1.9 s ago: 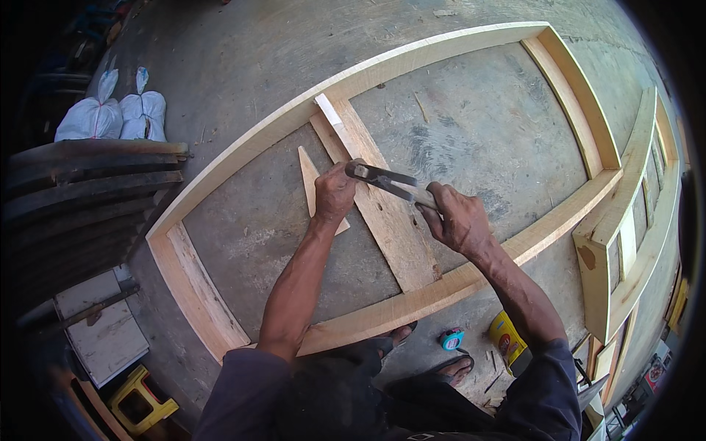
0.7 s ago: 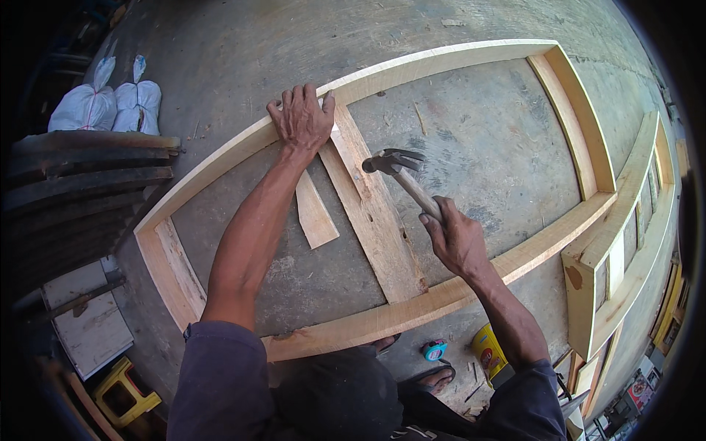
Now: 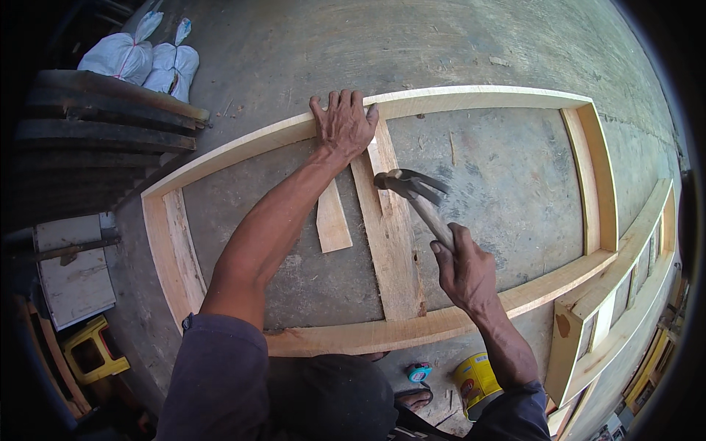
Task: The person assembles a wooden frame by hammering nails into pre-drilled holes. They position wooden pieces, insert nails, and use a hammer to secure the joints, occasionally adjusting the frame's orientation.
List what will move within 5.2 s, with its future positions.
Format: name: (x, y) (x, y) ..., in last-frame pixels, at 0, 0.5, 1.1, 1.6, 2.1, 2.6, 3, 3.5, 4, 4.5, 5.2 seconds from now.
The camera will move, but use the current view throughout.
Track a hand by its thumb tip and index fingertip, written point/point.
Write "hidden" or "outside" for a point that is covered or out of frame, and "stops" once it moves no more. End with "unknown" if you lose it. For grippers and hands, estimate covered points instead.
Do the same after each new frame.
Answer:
claw hammer with wooden handle: (424, 207) (425, 203) (426, 203) (420, 208) (434, 209) (430, 238) (428, 225) (461, 204) (490, 197) (492, 214) (492, 214)
tapered wooden piece: (332, 218) (332, 218) (332, 218) (332, 218) (332, 218) (332, 218) (332, 218) (332, 218) (350, 218) (369, 259) (399, 286)
left hand: (375, 112)/(358, 102) (377, 112)/(361, 104) (377, 107)/(360, 100) (381, 113)/(361, 102) (382, 112)/(362, 101) (379, 114)/(360, 105) (377, 111)/(359, 104) (368, 113)/(343, 95) (349, 205)/(328, 202) (383, 250)/(362, 234) (408, 276)/(385, 253)
right hand: (436, 246)/(447, 230) (435, 244)/(449, 237) (438, 244)/(450, 237) (431, 245)/(444, 239) (433, 245)/(444, 240) (430, 246)/(438, 237) (432, 237)/(444, 234) (468, 239)/(479, 240) (471, 258)/(480, 239) (371, 297)/(388, 279) (420, 341)/(434, 325)

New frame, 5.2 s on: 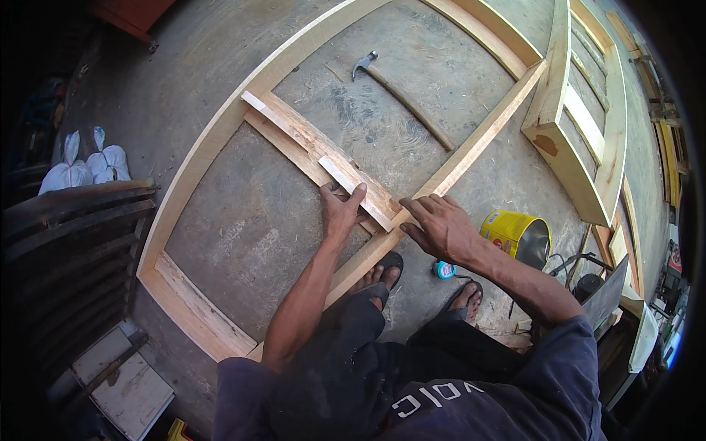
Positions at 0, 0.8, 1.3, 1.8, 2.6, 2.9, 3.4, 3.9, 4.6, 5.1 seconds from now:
steel nail: hidden hidden hidden hidden hidden (466, 216) (342, 166) (347, 169) (341, 172) (340, 169)
left hand: (364, 185)/(339, 185) (340, 201)/(329, 196) (339, 196)/(335, 190) (342, 195)/(340, 193) (340, 193)/(334, 187) (352, 184)/(329, 163) (356, 186)/(336, 165) (349, 166)/(344, 163) (349, 173)/(343, 169) (342, 170)/(336, 166)
right hand: (408, 226)/(408, 204) (508, 252)/(512, 248) (502, 239)/(502, 234) (506, 241)/(506, 233) (534, 262)/(533, 251) (473, 205)/(471, 200) (345, 167)/(347, 164) (358, 171)/(355, 137) (358, 204)/(364, 183) (357, 204)/(361, 189)

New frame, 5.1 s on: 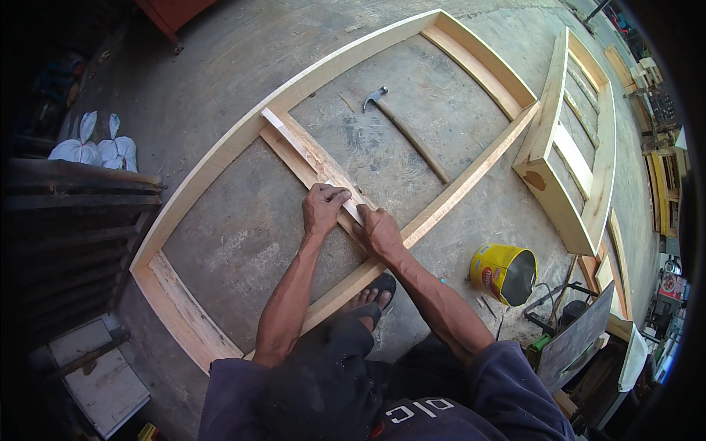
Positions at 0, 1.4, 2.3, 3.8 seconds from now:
claw hammer with wooden handle: (406, 132) (403, 128) (368, 208) (361, 181)
left hand: (346, 193)/(340, 189) (342, 194)/(339, 195) (346, 197)/(342, 195) (367, 217)/(364, 228)
right hand: (357, 226)/(362, 213) (416, 153)/(426, 143) (400, 245)/(401, 223) (398, 236)/(400, 218)

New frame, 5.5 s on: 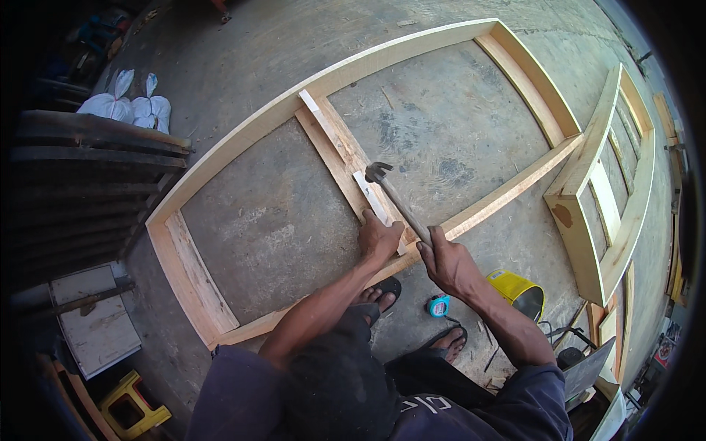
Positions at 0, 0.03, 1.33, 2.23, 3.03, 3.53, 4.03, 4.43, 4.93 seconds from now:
claw hammer with wooden handle: (402, 205) (400, 208) (395, 208) (407, 182) (403, 195) (401, 204) (420, 198) (357, 140) (340, 133)
left hand: (398, 223)/(375, 218) (398, 224)/(375, 218) (397, 215)/(375, 217) (400, 223)/(378, 223) (401, 218)/(382, 219) (402, 218)/(380, 219) (399, 212)/(380, 220) (352, 129)/(318, 118) (350, 138)/(329, 128)
right hand: (422, 246)/(430, 231) (422, 246)/(429, 232) (418, 241)/(428, 233) (420, 229)/(435, 224) (419, 230)/(435, 225) (417, 232)/(435, 228) (436, 233)/(452, 232) (380, 185)/(385, 154) (366, 159)/(368, 143)

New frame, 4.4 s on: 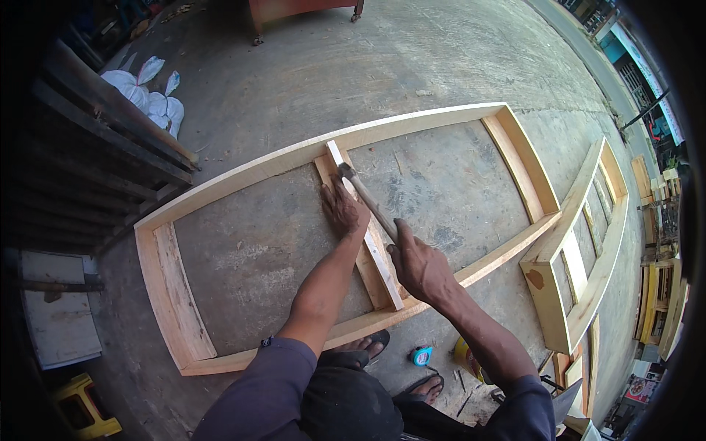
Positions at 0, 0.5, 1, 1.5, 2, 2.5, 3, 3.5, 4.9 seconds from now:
claw hammer with wooden handle: (371, 203) (355, 185) (370, 186) (370, 185) (454, 234) (510, 357) (446, 351) (452, 362) (452, 362)
long wooden frame with center crosspiece: (360, 229) (360, 229) (360, 229) (360, 229) (362, 226) (381, 193) (408, 241) (392, 222) (366, 190)
tapered wooden piece: (384, 271) (384, 271) (384, 271) (384, 271) (384, 271) (409, 259) (409, 270) (373, 235) (373, 235)
left hand: (360, 189)/(331, 172) (355, 197)/(337, 183) (355, 195)/(332, 182) (351, 196)/(331, 184) (308, 169)/(293, 135) (261, 100)/(255, 80) (272, 204)/(249, 102) (295, 192)/(262, 101) (463, 38)/(434, 10)
right hand: (394, 249)/(400, 222) (378, 223)/(380, 208) (376, 192)/(365, 202) (367, 192)/(363, 207) (448, 266)/(448, 273) (485, 378)/(485, 371) (432, 351)/(436, 347) (489, 342)/(491, 340) (521, 344)/(521, 333)

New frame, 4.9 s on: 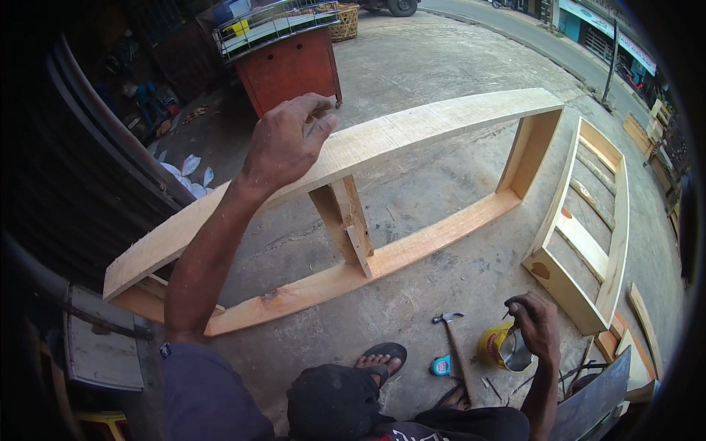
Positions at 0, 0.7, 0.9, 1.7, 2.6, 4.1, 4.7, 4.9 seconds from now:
claw hammer with wooden handle: (459, 353) (459, 353) (454, 342) (373, 110) (378, 153) (360, 130) (360, 159) (465, 31)
steel nail: (507, 313) (385, 208) (310, 121) (328, 149) (325, 157) stops
left hand: (333, 119)/(326, 108) (387, 225)/(385, 207) (325, 133)/(323, 131) (336, 157)/(333, 149) (352, 196)/(311, 173) (350, 196)/(315, 177) stops
right hand: (511, 313)/(509, 304) (449, 321)/(453, 300) (448, 355)/(464, 342) (416, 186)/(417, 118) (417, 210)/(415, 164) (415, 193)/(410, 139) (416, 206)/(396, 160) (438, 141)/(445, 86)

